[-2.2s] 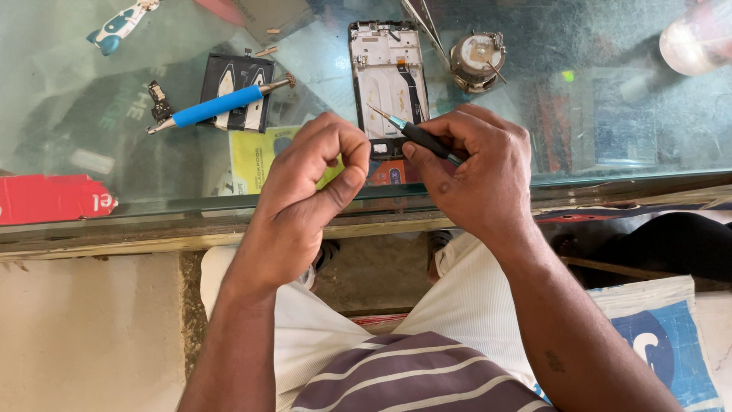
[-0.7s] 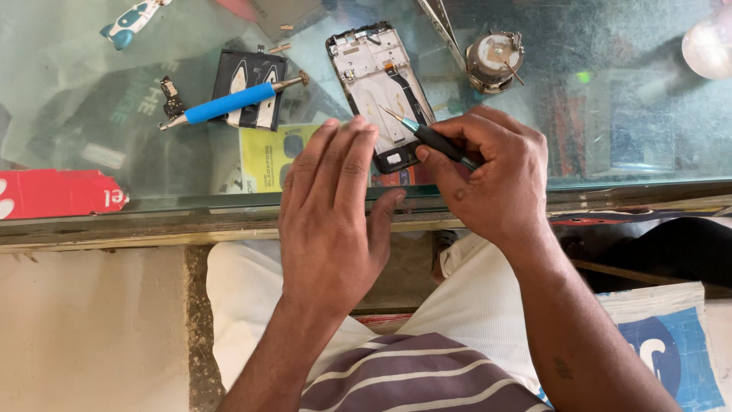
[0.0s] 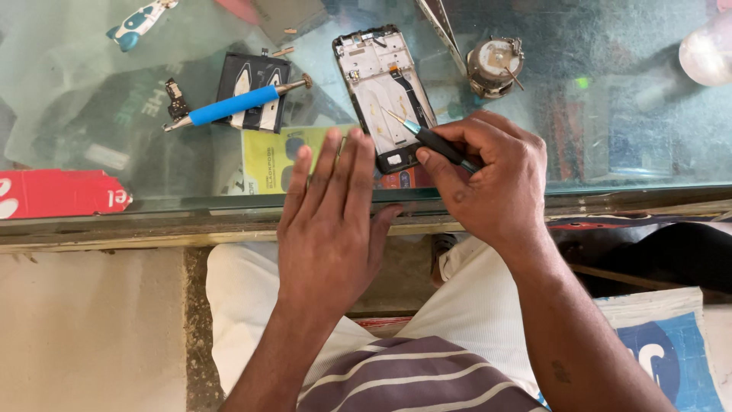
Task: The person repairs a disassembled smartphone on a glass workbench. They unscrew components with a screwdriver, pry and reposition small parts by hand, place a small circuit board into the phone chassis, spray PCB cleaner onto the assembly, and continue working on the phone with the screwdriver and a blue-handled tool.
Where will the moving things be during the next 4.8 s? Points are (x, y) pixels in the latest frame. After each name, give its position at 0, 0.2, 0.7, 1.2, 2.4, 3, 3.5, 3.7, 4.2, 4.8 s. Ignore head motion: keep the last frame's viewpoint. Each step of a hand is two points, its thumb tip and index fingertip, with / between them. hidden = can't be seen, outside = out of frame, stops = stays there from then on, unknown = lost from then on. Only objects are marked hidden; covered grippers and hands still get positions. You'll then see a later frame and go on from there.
black and teal precision screwdriver: (436, 142) (436, 142) (462, 134) (499, 112) (456, 142) (483, 141) (395, 131) (398, 130) (383, 125) (375, 131)
opened smartphone chassis: (387, 98) (387, 98) (387, 98) (388, 102) (389, 107) (382, 112) (373, 112) (374, 112) (372, 108) (374, 104)
left hand: (387, 209)/(361, 151) (368, 245)/(371, 243) (339, 171)/(369, 137) (404, 191)/(384, 144) (404, 185)/(401, 154) (366, 198)/(379, 161) (357, 192)/(367, 165) (359, 191)/(368, 166) (362, 189)/(366, 170) (369, 195)/(365, 165)
right hand: (424, 150)/(433, 133) (425, 149)/(435, 136) (450, 142)/(476, 116) (479, 130)/(475, 110) (439, 163)/(443, 132) (527, 125)/(578, 76) (401, 116)/(453, 66) (402, 115)/(458, 68) (366, 137)/(423, 69) (360, 169)/(391, 77)

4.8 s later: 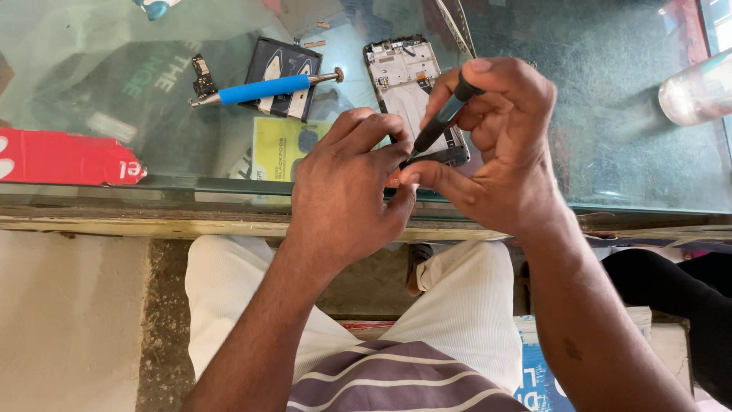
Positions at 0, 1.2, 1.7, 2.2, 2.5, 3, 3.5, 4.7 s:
black and teal precision screwdriver: (439, 122) (427, 137) (420, 142) (412, 148) (407, 152) (412, 154) (412, 157) hidden
opened smartphone chassis: (414, 102) (395, 109) (389, 111) (394, 111) (390, 107) (394, 106) (391, 104) (396, 111)
left hand: (405, 188)/(404, 159) (397, 180)/(395, 158) (391, 180)/(391, 161) (392, 179)/(389, 174) (393, 180)/(394, 158) (395, 178)/(395, 161) (394, 179)/(394, 161) (402, 182)/(385, 150)
right hand: (409, 160)/(476, 71) (445, 148)/(474, 141) (437, 159)/(516, 139) (443, 167)/(505, 129) (411, 163)/(419, 127) (413, 151)/(420, 132) (418, 163)/(424, 135) (453, 173)/(510, 130)

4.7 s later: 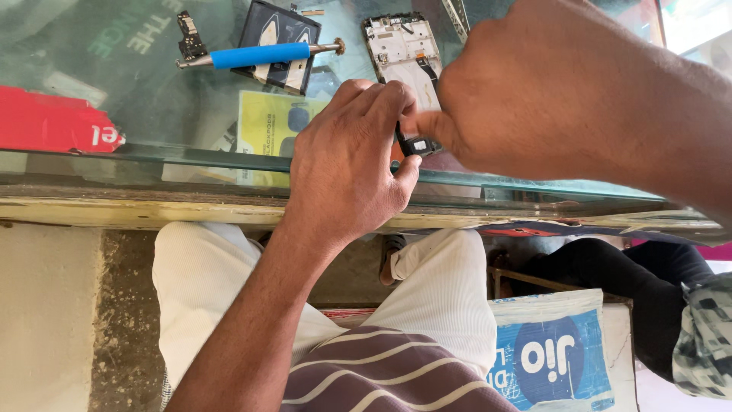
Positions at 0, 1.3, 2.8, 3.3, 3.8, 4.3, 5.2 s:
black and teal precision screwdriver: hidden hidden (508, 146) (512, 141) (577, 141) (626, 131) (618, 131)
left hand: (413, 156)/(403, 119) (417, 158)/(402, 106) (419, 146)/(422, 138) (447, 134)/(455, 129) (554, 142)/(564, 130) (561, 139)/(577, 131) (572, 126)/(584, 114)
right hand: (467, 147)/(526, 103) (456, 143)/(454, 109) (482, 155)/(500, 127) (496, 152)/(508, 124) (540, 147)/(563, 143) (569, 141)/(607, 137) (559, 140)/(601, 136)

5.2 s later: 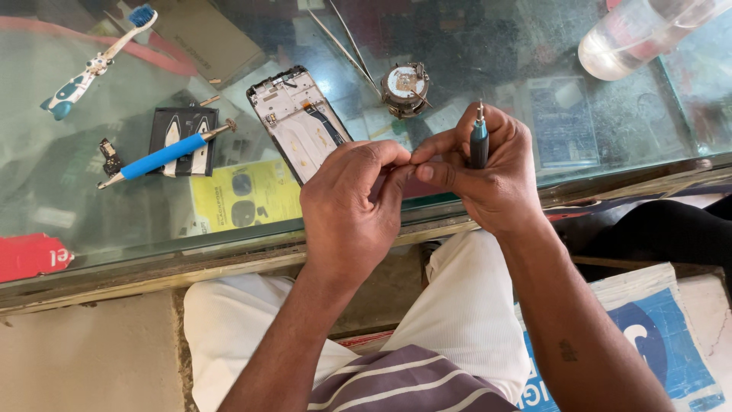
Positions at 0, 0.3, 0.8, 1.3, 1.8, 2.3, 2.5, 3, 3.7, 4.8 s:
black and teal precision screwdriver: (479, 144) (499, 137) (438, 113) (470, 92) (411, 125) (318, 178) (291, 173) (259, 177) (257, 180) (292, 190)
opened smartphone chassis: (304, 129) (304, 129) (304, 129) (304, 129) (304, 129) (296, 134) (297, 136) (294, 131) (299, 120) (279, 131)
left hand: (407, 161)/(400, 154) (373, 171)/(369, 166) (244, 178)/(222, 180) (242, 187)/(219, 177) (268, 215)/(256, 185) (274, 220)/(276, 194) (246, 216)/(274, 193) (248, 214)/(277, 196) (257, 217)/(279, 195) (269, 205)/(282, 171)
right hand: (424, 167)/(465, 154) (440, 150)/(477, 142) (429, 87)/(443, 102) (432, 81)/(465, 87) (423, 151)/(428, 142) (337, 169)/(384, 128) (298, 164)/(330, 120) (262, 194)/(265, 141) (255, 197)/(244, 129) (306, 176)/(354, 167)

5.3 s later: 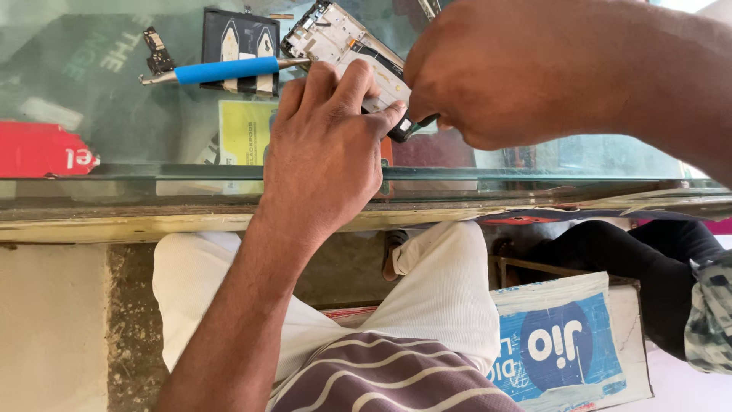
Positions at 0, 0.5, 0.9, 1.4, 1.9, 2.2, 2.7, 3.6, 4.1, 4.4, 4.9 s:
black and teal precision screwdriver: (426, 121) hidden hidden hidden hidden (405, 137) (408, 132) (437, 136) (539, 109) (482, 210) (492, 249)
opened smartphone chassis: (357, 69) (359, 70) (354, 64) (356, 67) (353, 67) (351, 70) (350, 68) (357, 74) (358, 73) (373, 72) (373, 72)
left hand: (375, 135)/(398, 106) (378, 131)/(395, 106) (370, 135)/(382, 124) (375, 131)/(389, 111) (366, 129)/(383, 108) (365, 132)/(382, 113) (367, 129)/(379, 118) (373, 138)/(391, 121) (379, 143)/(394, 117) (414, 148)/(423, 108) (464, 224)/(455, 213)
right hand: (458, 115)/(419, 119) (429, 117)/(492, 104) (481, 142)/(494, 135) (432, 121)/(497, 110) (435, 130)/(438, 120) (449, 139)/(469, 134) (420, 146)/(418, 101) (460, 148)/(487, 135) (525, 129)/(510, 93) (464, 215)/(464, 184) (464, 255)/(472, 218)

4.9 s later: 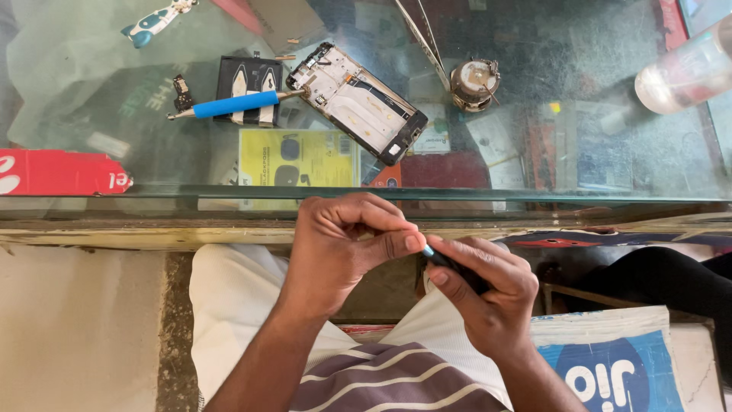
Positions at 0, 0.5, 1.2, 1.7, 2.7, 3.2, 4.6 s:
black and teal precision screwdriver: (455, 268) (449, 268) (443, 186) (436, 156) (367, 142) (380, 140) (378, 146)
opened smartphone chassis: (357, 103) (357, 103) (349, 98) (343, 92) (333, 90) stops
left hand: (418, 241)/(409, 231) (393, 222)/(390, 223) (369, 150)/(374, 132) (366, 141)/(364, 137) (331, 144)/(336, 145) (332, 143)/(341, 145) (341, 136)/(345, 143)
right hand: (429, 272)/(436, 237) (428, 270)/(443, 245) (440, 189)/(440, 167) (424, 161)/(426, 141) (387, 137)/(432, 122) (400, 134)/(447, 137) (404, 163)/(469, 142)

